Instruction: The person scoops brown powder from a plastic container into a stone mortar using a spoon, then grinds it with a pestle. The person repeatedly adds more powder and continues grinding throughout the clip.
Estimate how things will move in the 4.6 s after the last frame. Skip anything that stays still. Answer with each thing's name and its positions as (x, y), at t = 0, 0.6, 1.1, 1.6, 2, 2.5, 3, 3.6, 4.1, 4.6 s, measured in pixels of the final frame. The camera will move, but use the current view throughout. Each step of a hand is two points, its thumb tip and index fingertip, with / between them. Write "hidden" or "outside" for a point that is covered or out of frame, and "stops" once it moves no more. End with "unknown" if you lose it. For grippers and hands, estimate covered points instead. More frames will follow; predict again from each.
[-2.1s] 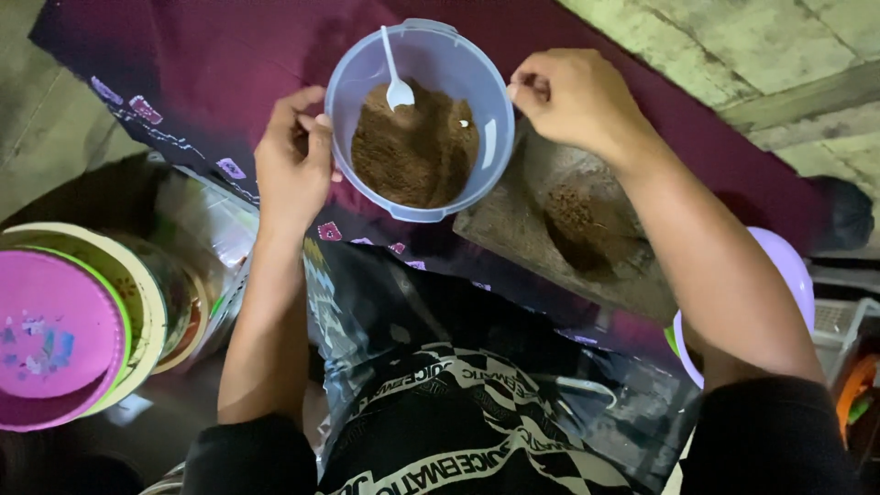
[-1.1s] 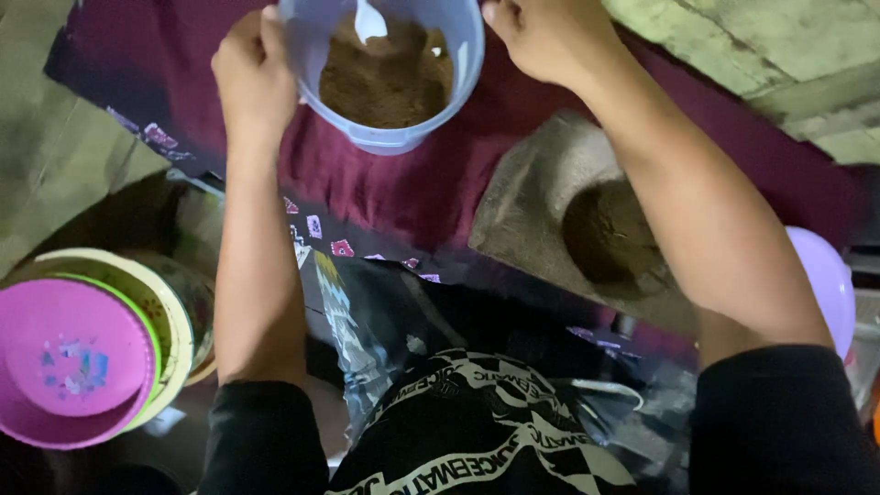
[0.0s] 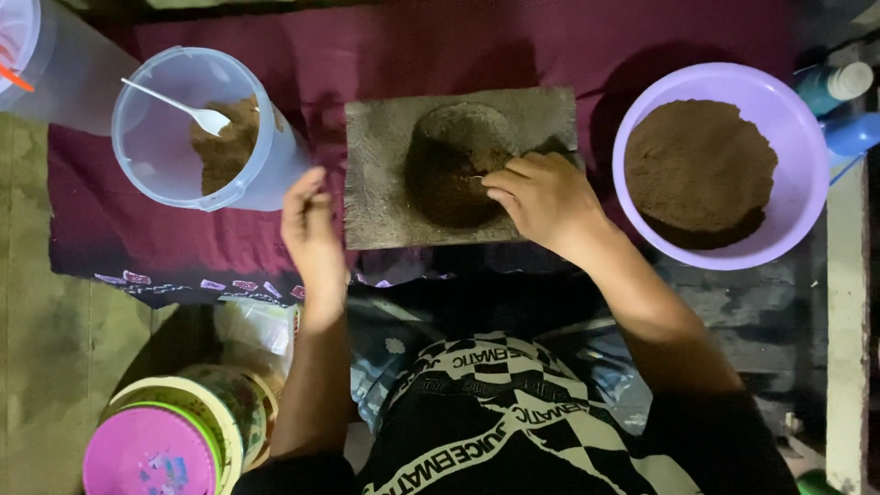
metal spoon: (477, 176) (428, 166) (467, 194) (491, 173) (476, 132) (469, 159) (498, 162) (456, 190) (428, 137) (456, 155)
left hand: (323, 196)/(321, 165) (360, 99)/(353, 73) (389, 105)/(382, 102) unknown
right hand: (495, 186)/(487, 185) (469, 195)/(449, 199) (490, 213)/(475, 204) (501, 168)/(498, 180) (487, 133)/(490, 146) (472, 165)/(495, 179) (481, 182)/(495, 195) (441, 190)/(432, 194) (453, 147)/(442, 139) (479, 160)/(477, 174)

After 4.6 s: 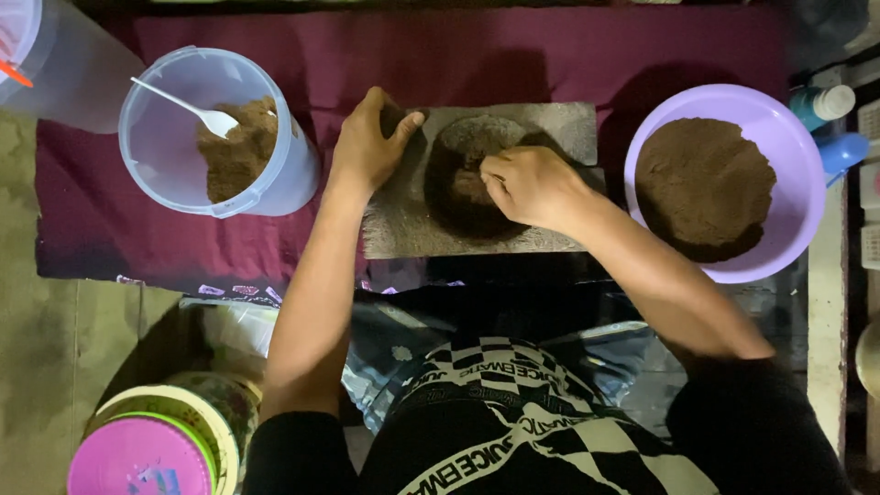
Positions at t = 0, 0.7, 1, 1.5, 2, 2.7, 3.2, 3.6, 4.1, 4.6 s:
metal spoon: (476, 168) (460, 183) (446, 234) (445, 207) (498, 223) (491, 140) (494, 160) (496, 174) (510, 204) (509, 211)
right hand: (499, 173)/(495, 187) (479, 203)/(464, 202) (469, 244)/(452, 243) (458, 227)/(446, 222) (478, 223)/(465, 212) (491, 155)/(483, 142) (490, 207)/(465, 213) (506, 157)/(514, 182) (512, 200)/(518, 200) (480, 217)/(490, 231)

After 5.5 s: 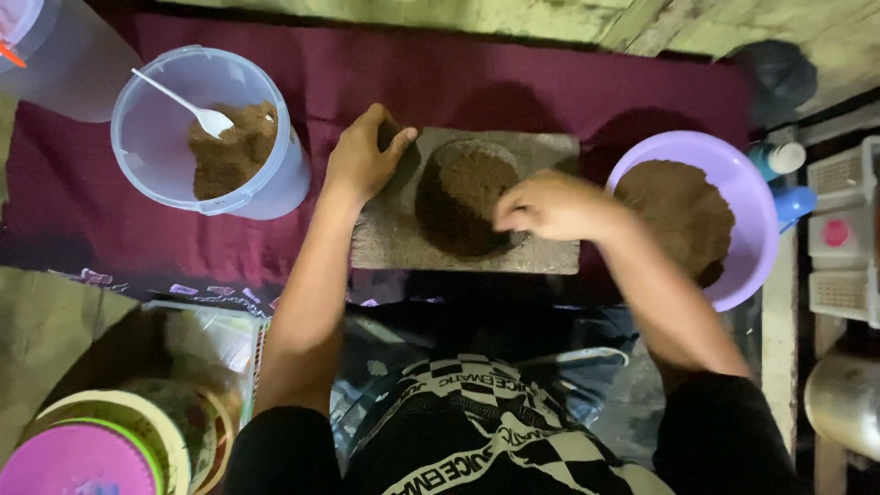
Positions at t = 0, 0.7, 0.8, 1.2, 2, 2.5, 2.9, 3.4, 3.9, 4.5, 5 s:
metal spoon: hidden (495, 173) (466, 188) (450, 199) (493, 186) (499, 183) (474, 193) (497, 185) (477, 205) (495, 191) (505, 197)
right hand: (503, 219)/(494, 228) (508, 190)/(499, 184) (482, 202)/(474, 205) (468, 198)/(458, 204) (509, 192)/(502, 205) (525, 187)/(512, 200) (503, 185)/(501, 206) (508, 180)/(509, 194) (486, 215)/(479, 217) (491, 205)/(481, 210) (502, 206)/(496, 202)

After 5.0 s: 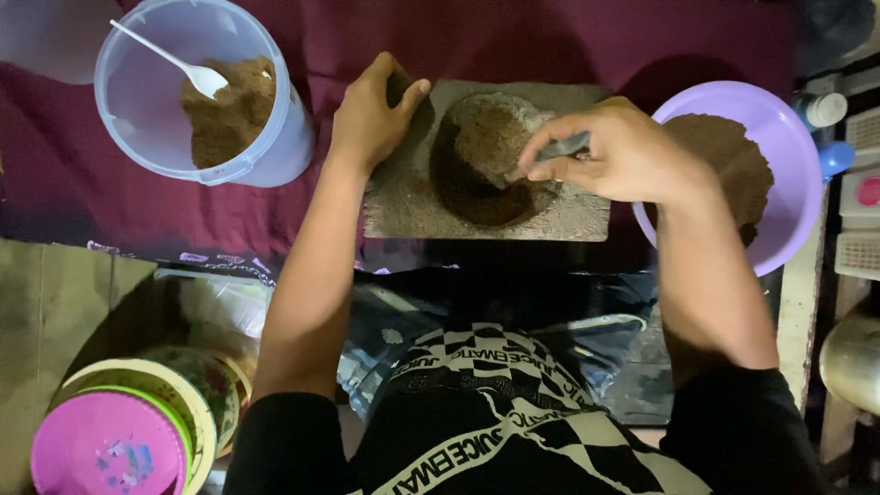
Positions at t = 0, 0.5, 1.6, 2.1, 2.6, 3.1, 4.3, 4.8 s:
metal spoon: (533, 159) (492, 154) (465, 179) (487, 180) (479, 181) (509, 196) (539, 178) (520, 152)
right hand: (530, 170)/(523, 165) (516, 148)/(494, 155) (493, 181)/(488, 185) (498, 190)/(498, 210) (487, 188)/(492, 210) (531, 202)/(519, 193) (547, 187)/(551, 181) (503, 157)/(505, 172)

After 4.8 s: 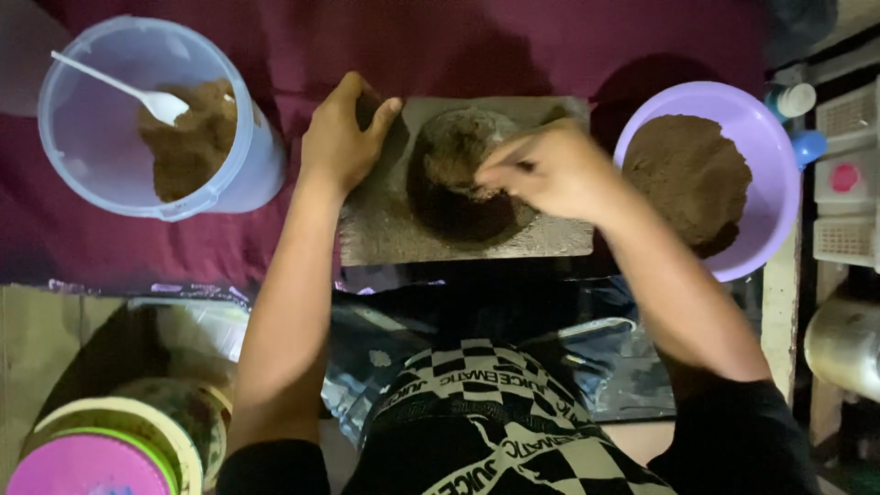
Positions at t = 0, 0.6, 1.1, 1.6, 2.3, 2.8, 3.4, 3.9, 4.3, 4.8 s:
metal spoon: (500, 170) (477, 146) (496, 181) (495, 131) (543, 210) (476, 188) (492, 182) (510, 190) (533, 160) (485, 146)
left hand: (395, 102)/(375, 108) (396, 99)/(368, 108) (395, 100)/(374, 104) (396, 101)/(377, 105) (397, 108)/(371, 112) (397, 109)/(367, 113) (394, 108)/(370, 110) (397, 111)/(378, 86) unknown
right hand: (483, 177)/(486, 191) (477, 146)/(473, 141) (493, 175)/(509, 183) (487, 145)/(491, 146) (546, 236)/(552, 221) (461, 202)/(476, 214) (473, 179)/(474, 189) (499, 195)/(495, 199) (529, 169)/(523, 161) (484, 154)/(473, 145)

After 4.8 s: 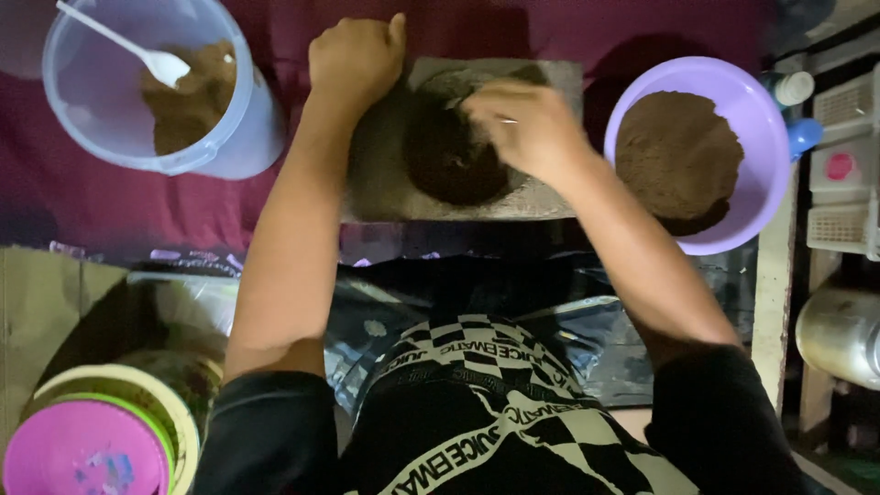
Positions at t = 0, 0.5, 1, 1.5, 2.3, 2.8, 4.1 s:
metal spoon: (478, 111) (481, 114) (483, 116) (493, 108) (509, 96) (509, 96) hidden
left hand: (402, 19)/(379, 47) (398, 20)/(375, 48) (399, 20)/(379, 49) (398, 18)/(377, 44) (399, 28)/(377, 46) (394, 58)/(388, 60) (580, 106)/(563, 85)
right hand: (476, 112)/(466, 104) (493, 143)/(495, 158) (524, 122)/(482, 118) (509, 143)/(498, 146) (531, 126)/(539, 51) (576, 113)/(580, 63) (560, 206)/(560, 204)

